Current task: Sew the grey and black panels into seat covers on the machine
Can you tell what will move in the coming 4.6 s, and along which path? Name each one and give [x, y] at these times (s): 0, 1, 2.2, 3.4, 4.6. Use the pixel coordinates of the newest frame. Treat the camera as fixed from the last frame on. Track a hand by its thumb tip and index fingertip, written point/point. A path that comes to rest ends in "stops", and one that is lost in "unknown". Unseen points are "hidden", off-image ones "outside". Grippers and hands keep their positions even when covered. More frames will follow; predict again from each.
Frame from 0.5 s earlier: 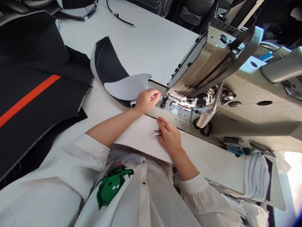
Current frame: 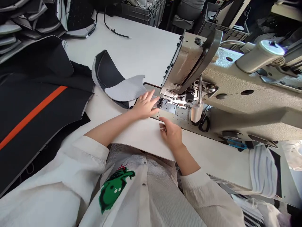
grey and black seat cover panel: [117, 83] [117, 83] [119, 82] [124, 109] [131, 115]
blue thread snips: [162, 128] hidden [204, 134] stops
left hand: [158, 109]/[158, 99] [153, 122]/[152, 109] [133, 91]/[132, 76] [129, 96]/[128, 96] unknown
right hand: [162, 125]/[159, 119] [162, 116]/[162, 111] [180, 111]/[182, 105] [156, 117]/[151, 114] [158, 133]/[153, 124]

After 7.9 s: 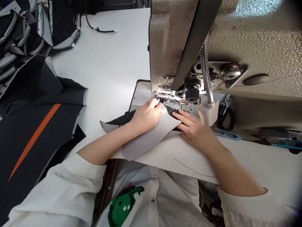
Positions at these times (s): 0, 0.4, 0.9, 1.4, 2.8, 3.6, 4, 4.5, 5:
grey and black seat cover panel: [144, 129] [141, 126] [136, 118] [138, 117] [133, 99] [132, 97] [132, 91] [135, 88] [136, 81]
left hand: [160, 112]/[160, 108] [158, 111]/[159, 107] [164, 132]/[162, 116] [151, 119]/[155, 118] [155, 117]/[162, 108] [151, 103]/[152, 103] [152, 114]/[160, 111] [155, 115]/[159, 110] [155, 108]/[159, 109]
right hand: [182, 127]/[174, 126] [177, 128]/[170, 126] [168, 133]/[163, 128] [164, 136]/[156, 128] [135, 144]/[139, 132] [131, 141]/[132, 121] [128, 136]/[131, 123] [161, 130]/[156, 125] [166, 124]/[162, 114]

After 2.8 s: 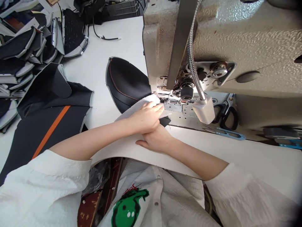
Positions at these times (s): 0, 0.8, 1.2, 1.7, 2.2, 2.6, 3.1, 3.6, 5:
grey and black seat cover panel: [134, 100] [133, 98] [134, 93] [136, 90] [137, 83] [138, 81] [141, 74] [142, 73] [124, 123]
left hand: [156, 117]/[163, 108] [152, 103]/[153, 103] [153, 114]/[161, 111] [156, 115]/[160, 110] [156, 109]/[160, 109] [156, 107]/[158, 110] [157, 100]/[160, 102] [154, 92]/[153, 83] [159, 141]/[154, 142]
right hand: [137, 143]/[141, 132] [133, 140]/[134, 121] [130, 135]/[133, 123] [161, 129]/[157, 125] [166, 123]/[163, 114] [164, 119]/[162, 109] [165, 119]/[163, 111] [165, 119]/[162, 113] [144, 116]/[149, 119]

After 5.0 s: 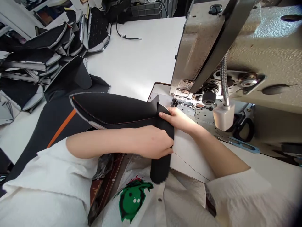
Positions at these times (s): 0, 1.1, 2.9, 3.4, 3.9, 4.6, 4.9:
grey and black seat cover panel: [139, 120] [164, 131] [169, 136] [166, 131] [164, 130] [164, 129] [161, 126]
left hand: [171, 141]/[165, 141] [171, 106]/[161, 113] [173, 111]/[167, 113] [170, 115]/[165, 117] [171, 111]/[165, 113] [167, 119]/[164, 115] [160, 113]/[156, 112]
right hand: [158, 115]/[163, 119] [169, 117]/[170, 116] [175, 109]/[174, 111] [168, 127]/[172, 126] [172, 124]/[175, 128] [171, 123]/[172, 126] [175, 121]/[159, 119]

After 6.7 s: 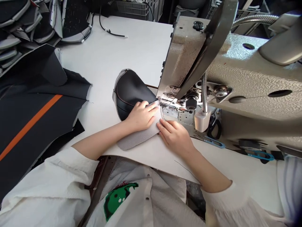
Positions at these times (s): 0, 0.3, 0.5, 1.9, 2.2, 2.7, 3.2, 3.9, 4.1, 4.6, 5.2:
grey and black seat cover panel: [137, 109] [136, 110] [137, 109] [137, 110] [137, 108] [136, 105] [138, 99] [139, 94] [140, 93] [142, 87] [147, 79]
left hand: [155, 115]/[158, 108] [156, 116]/[158, 108] [156, 116]/[158, 108] [159, 118]/[161, 110] [158, 116]/[160, 109] [157, 115]/[159, 110] [155, 115]/[158, 112] [156, 125]/[158, 111] [151, 122]/[158, 114] [151, 113]/[159, 111] [154, 102]/[158, 105]
right hand: [161, 131]/[156, 125] [163, 130]/[158, 125] [164, 130]/[158, 125] [167, 130]/[162, 125] [169, 128]/[162, 123] [166, 127]/[160, 123] [163, 129]/[159, 125] [163, 127]/[158, 122] [163, 127]/[157, 122] [165, 125]/[159, 117] [161, 122]/[158, 113]

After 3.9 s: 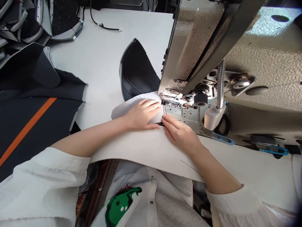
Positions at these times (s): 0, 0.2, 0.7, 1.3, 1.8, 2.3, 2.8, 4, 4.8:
grey and black seat cover panel: [138, 91] [139, 91] [141, 84] [146, 75] [145, 76] [145, 72] [114, 94] [141, 122] [130, 122]
left hand: [158, 124]/[160, 108] [153, 122]/[160, 112] [153, 111]/[160, 109] [155, 100]/[159, 102] [153, 100]/[161, 102] [156, 95]/[151, 75] [124, 104]/[119, 110] [146, 102]/[148, 99] [138, 93]/[134, 106]
right hand: [166, 126]/[160, 120] [166, 126]/[160, 121] [169, 123]/[162, 115] [164, 121]/[160, 111] [164, 122]/[160, 113] [163, 126]/[153, 120] [163, 131]/[153, 130] [143, 124]/[138, 119] [149, 107]/[140, 109]

